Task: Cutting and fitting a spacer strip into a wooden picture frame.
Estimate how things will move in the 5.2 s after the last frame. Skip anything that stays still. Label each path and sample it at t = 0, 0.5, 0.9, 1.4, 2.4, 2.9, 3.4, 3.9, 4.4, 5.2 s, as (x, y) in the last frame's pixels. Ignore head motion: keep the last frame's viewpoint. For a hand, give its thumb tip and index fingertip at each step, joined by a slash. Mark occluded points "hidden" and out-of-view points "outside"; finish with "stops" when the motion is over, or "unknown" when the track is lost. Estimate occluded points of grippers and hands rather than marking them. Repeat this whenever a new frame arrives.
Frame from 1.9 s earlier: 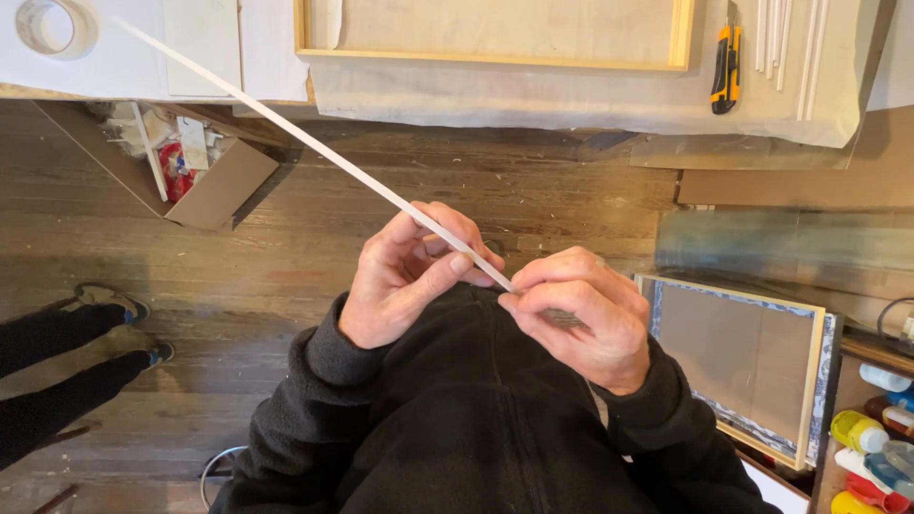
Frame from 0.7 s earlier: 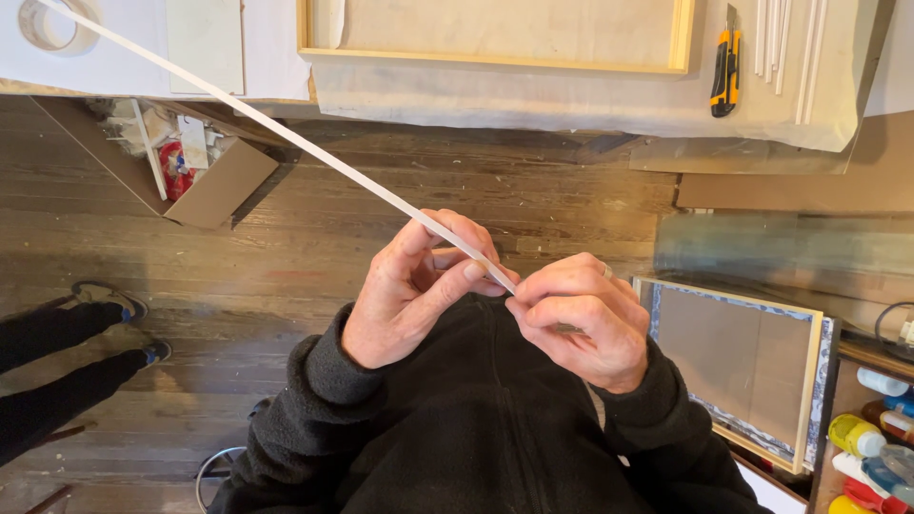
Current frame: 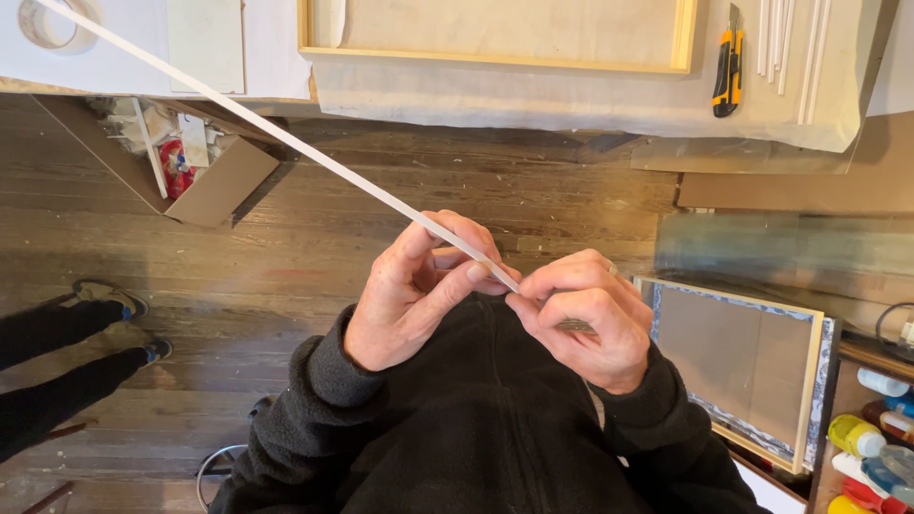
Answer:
long white spacer strip: (307, 150) (302, 146) (303, 140) (308, 145) (462, 61) (626, 51) (508, 169) (489, 147) (345, 20) (500, 90)
left hand: (479, 264)/(489, 249) (473, 257)/(482, 242) (465, 251)/(475, 233) (423, 228)/(432, 209) (359, 264)/(364, 250) (394, 226)/(407, 188) (385, 164)/(397, 154) (369, 143)/(382, 132) (409, 138)/(424, 125) (432, 90)/(439, 31)
right hand: (514, 283)/(536, 318) (513, 286)/(529, 311) (514, 275)/(513, 277) (574, 269)/(565, 269) (472, 45)/(454, 5) (551, 101)/(531, 74) (533, 180)/(520, 150) (505, 199)/(520, 115) (474, 166)/(466, 145) (546, 107)/(538, 97)

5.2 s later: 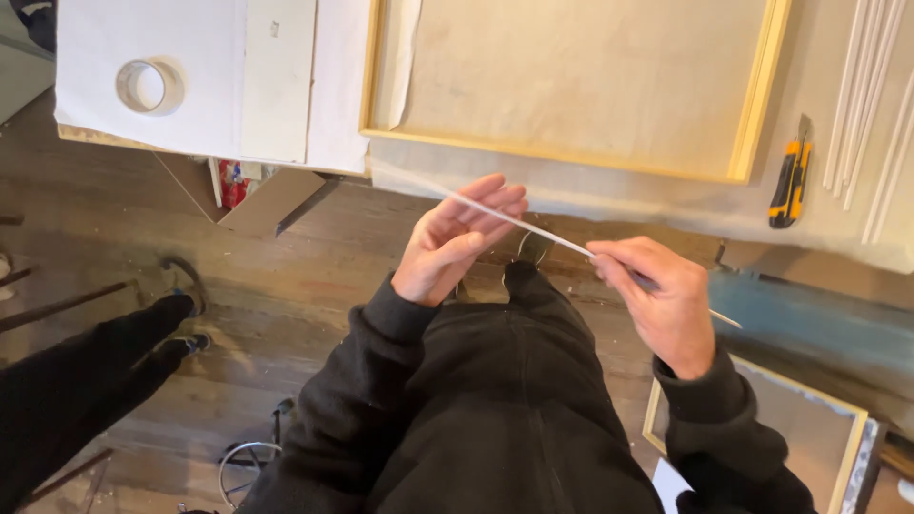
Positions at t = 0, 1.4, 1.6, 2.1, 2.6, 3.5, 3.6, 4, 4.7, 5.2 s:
long white spacer strip: (550, 236) (578, 133) (579, 129) (555, 125) (559, 127) (568, 135) (572, 134) (572, 141) (566, 158) (557, 166)
left hand: (483, 238)/(497, 177) (472, 125)/(457, 134) (475, 143)/(452, 135) (462, 161)/(442, 117) (453, 168)/(437, 126) (536, 144)/(545, 145) (534, 143)/(542, 145) (530, 144)/(537, 145) (530, 164)/(537, 159) (464, 158)/(470, 138)
right hand: (594, 261)/(587, 249) (690, 143)/(682, 137) (655, 131)/(646, 125) (638, 130)/(630, 124) (635, 127)/(627, 123) (634, 125)/(627, 125) (634, 126)/(627, 126) (670, 154)/(664, 148) (669, 176)/(670, 166) (678, 187)/(683, 166)

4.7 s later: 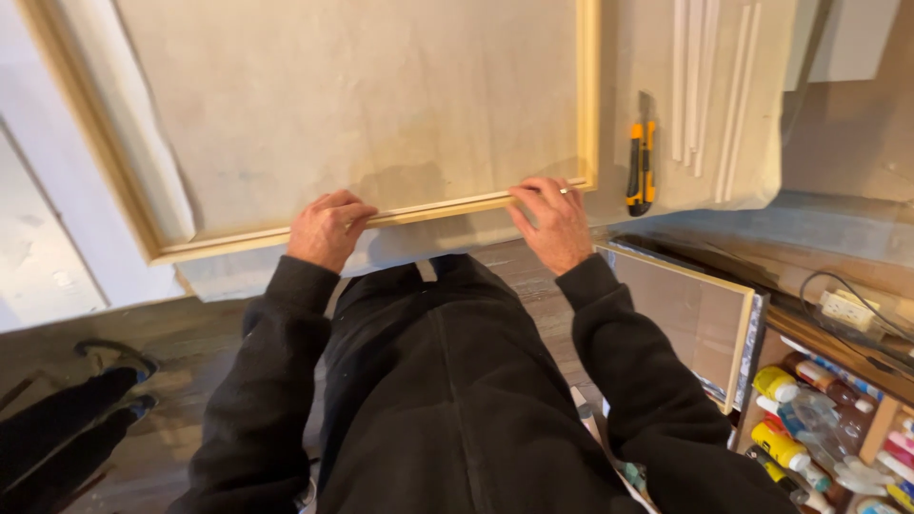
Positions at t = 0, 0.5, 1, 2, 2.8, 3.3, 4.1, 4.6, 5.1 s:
long white spacer strip: (400, 211) (396, 216) (385, 217) (382, 216) (382, 218) (383, 217) (388, 222) (382, 221) (379, 220)
left hand: (367, 222)/(372, 214) (283, 259)/(278, 240) (264, 271)/(260, 257) (328, 268)/(328, 258) (337, 269)/(336, 258) (331, 266)/(332, 253) (272, 259)/(260, 239) (198, 267)/(188, 251) (194, 264)/(188, 258)
right hand: (510, 206)/(508, 195) (521, 217)/(521, 193) (544, 190)/(544, 182) (551, 182)/(561, 178) (552, 179)/(566, 174) (544, 176)/(558, 175) (544, 182)/(549, 176) (542, 183)/(547, 177) (548, 187)/(554, 184)

